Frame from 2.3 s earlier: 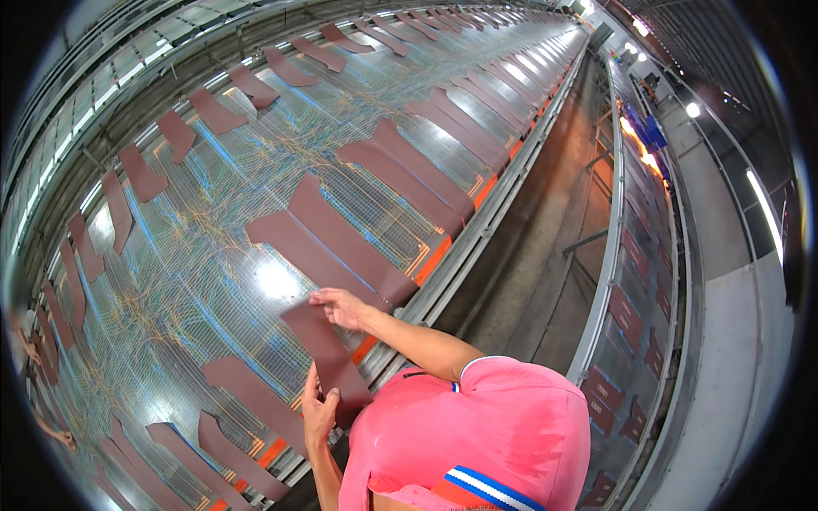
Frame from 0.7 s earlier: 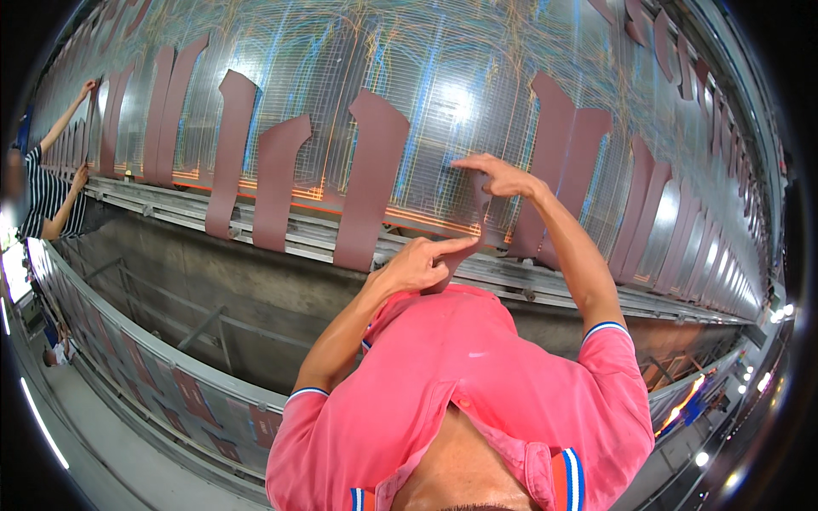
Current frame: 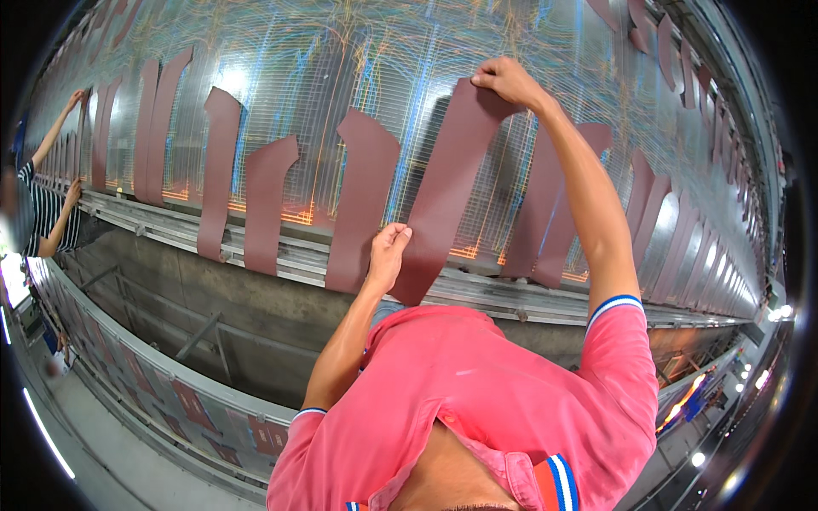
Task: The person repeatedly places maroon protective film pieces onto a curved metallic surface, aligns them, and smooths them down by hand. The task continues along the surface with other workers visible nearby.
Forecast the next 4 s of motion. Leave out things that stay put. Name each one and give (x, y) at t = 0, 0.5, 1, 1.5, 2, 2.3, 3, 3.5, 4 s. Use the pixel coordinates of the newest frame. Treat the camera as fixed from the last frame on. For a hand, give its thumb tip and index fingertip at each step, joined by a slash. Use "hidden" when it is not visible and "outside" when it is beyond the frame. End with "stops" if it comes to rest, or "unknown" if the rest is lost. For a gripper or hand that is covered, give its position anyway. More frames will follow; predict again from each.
maroon film piece: (447, 181) (433, 172) (425, 172) (426, 171) (424, 174) (428, 173) (422, 176) stops
left hand: (409, 232)/(412, 231) (397, 234)/(399, 235) (386, 235)/(387, 242) stops
right hand: (474, 79)/(479, 83) (442, 68)/(449, 71) (433, 68)/(439, 67) (433, 70)/(439, 67) (437, 65)/(444, 63) (441, 65)/(447, 62) (440, 65)/(445, 62) (439, 66)/(443, 63) (418, 104)/(430, 79)

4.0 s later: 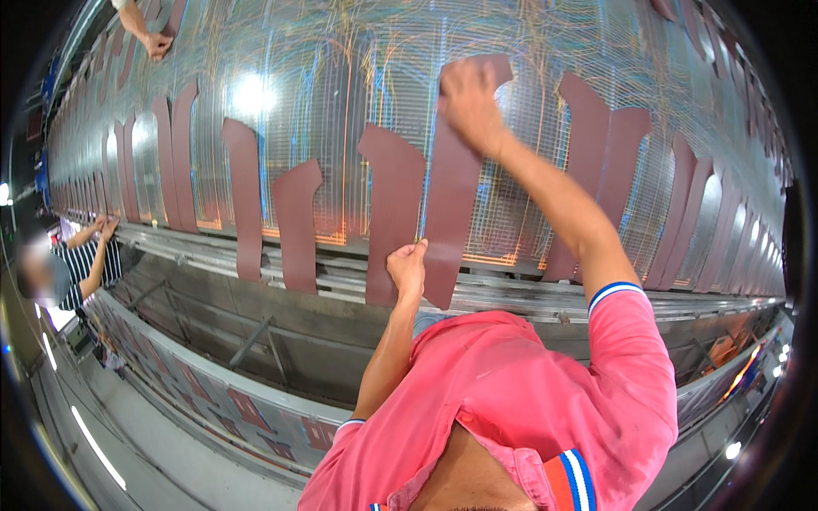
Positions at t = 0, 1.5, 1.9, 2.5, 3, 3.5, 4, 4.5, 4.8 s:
maroon film piece: (454, 185) (457, 179) (452, 227) (465, 176) (464, 175) (463, 173) stops
right hand: (440, 107)/(448, 78) (470, 56)/(469, 51) (540, 266)/(530, 260) (496, 57)/(501, 53) (471, 57)/(477, 59) (457, 59)/(465, 57) stops

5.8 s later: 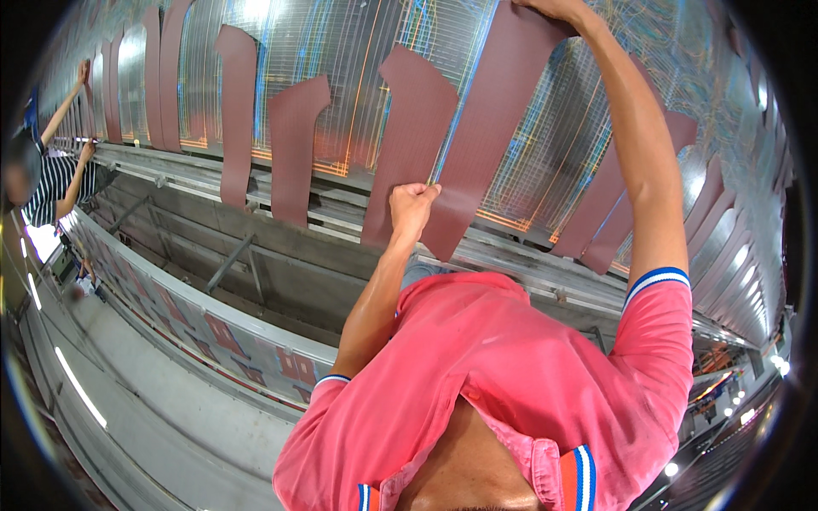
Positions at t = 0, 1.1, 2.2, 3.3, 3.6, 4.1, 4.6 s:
maroon film piece: (486, 121) (492, 119) (502, 108) stops
maroon film piece: (410, 141) (410, 141) (431, 139) (429, 150) (410, 209) (417, 114) (415, 116)
left hand: (436, 186)/(434, 198) (432, 185)/(420, 195) (413, 183)/(401, 166) (436, 195)/(447, 180) (436, 120)/(449, 125) outside (460, 23)/(454, 9)
right hand: outside (515, 19)/outside (459, 215)/(470, 210) (448, 227)/(447, 208) (404, 276)/(408, 258) (413, 201)/(415, 197) (408, 204)/(408, 204)

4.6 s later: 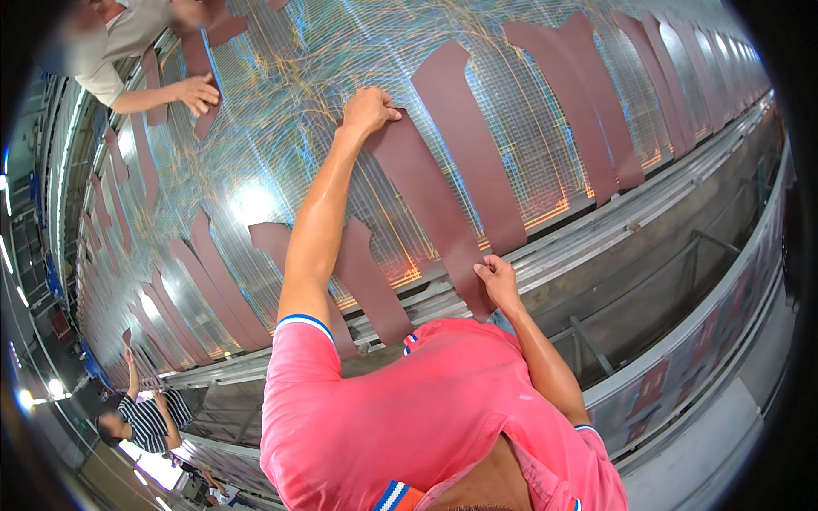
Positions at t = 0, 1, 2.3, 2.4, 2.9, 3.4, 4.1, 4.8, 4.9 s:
maroon film piece: (429, 202) (432, 185) (435, 183) (435, 182) (437, 183) (433, 183) (429, 166) (430, 171) (432, 176)
left hand: (399, 117)/(387, 112) (399, 82)/(392, 84) (394, 79)/(387, 80) (394, 78)/(387, 80) (394, 78)/(387, 79) (398, 82)/(388, 83) (463, 212)/(450, 175) (450, 230)/(458, 199) (451, 232)/(459, 200)
right hand: (476, 266)/(477, 266) (483, 243)/(482, 255) (479, 237)/(480, 249) (478, 237)/(479, 249) (478, 235)/(481, 247) (480, 238)/(481, 248) (477, 235)/(479, 245) (449, 253)/(458, 246) (451, 254)/(459, 247)

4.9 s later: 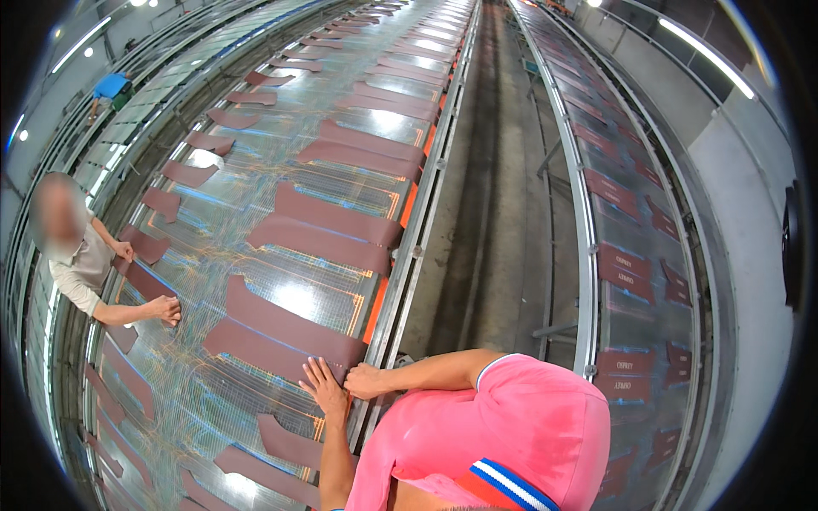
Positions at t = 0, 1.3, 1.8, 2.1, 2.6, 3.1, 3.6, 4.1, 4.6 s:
maroon film piece: (275, 355) (267, 378) stops
maroon film piece: (291, 443) (311, 457) (300, 502) (296, 498) (272, 484) (256, 444) (251, 448) (248, 446) (245, 444)
left hand: (341, 381)/(317, 358) (331, 454)/(325, 457) (300, 492)/(307, 484) (313, 470)/(293, 458) (308, 479)/(283, 464) (326, 458)/(330, 455) (320, 464)/(325, 461) (319, 466)/(327, 466) (319, 466)/(330, 466)
right hand: (355, 394)/(358, 386) (338, 429)/(339, 422) (309, 462)/(308, 462) (289, 429)/(298, 419) (273, 426)/(280, 428) (214, 387)/(217, 383) (211, 395)/(215, 390) stops

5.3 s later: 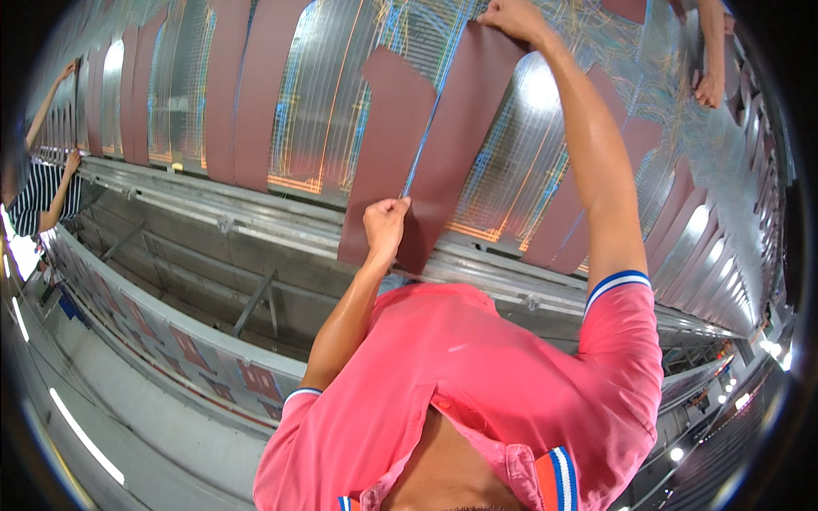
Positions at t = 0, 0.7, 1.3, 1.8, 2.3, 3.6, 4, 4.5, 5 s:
maroon film piece: (387, 151) (387, 151) (387, 151) (387, 151) (387, 151) (387, 152) (378, 150) (400, 171) (400, 168)
left hand: (405, 198)/(403, 211) (409, 198)/(406, 210) (407, 197)/(406, 211) (406, 198)/(403, 213) (404, 196)/(401, 210) (368, 193)/(355, 187) (355, 191)/(348, 186) (383, 204)/(395, 194) (408, 72)/(410, 60)
right hand: (481, 18)/(491, 18) (483, 17)/(501, 23) (482, 17)/(500, 23) (483, 21)/(496, 23) (439, 90)/(456, 58) (412, 227)/(423, 221) (415, 236)/(426, 240) (429, 223)/(421, 226) (392, 262)/(391, 257)

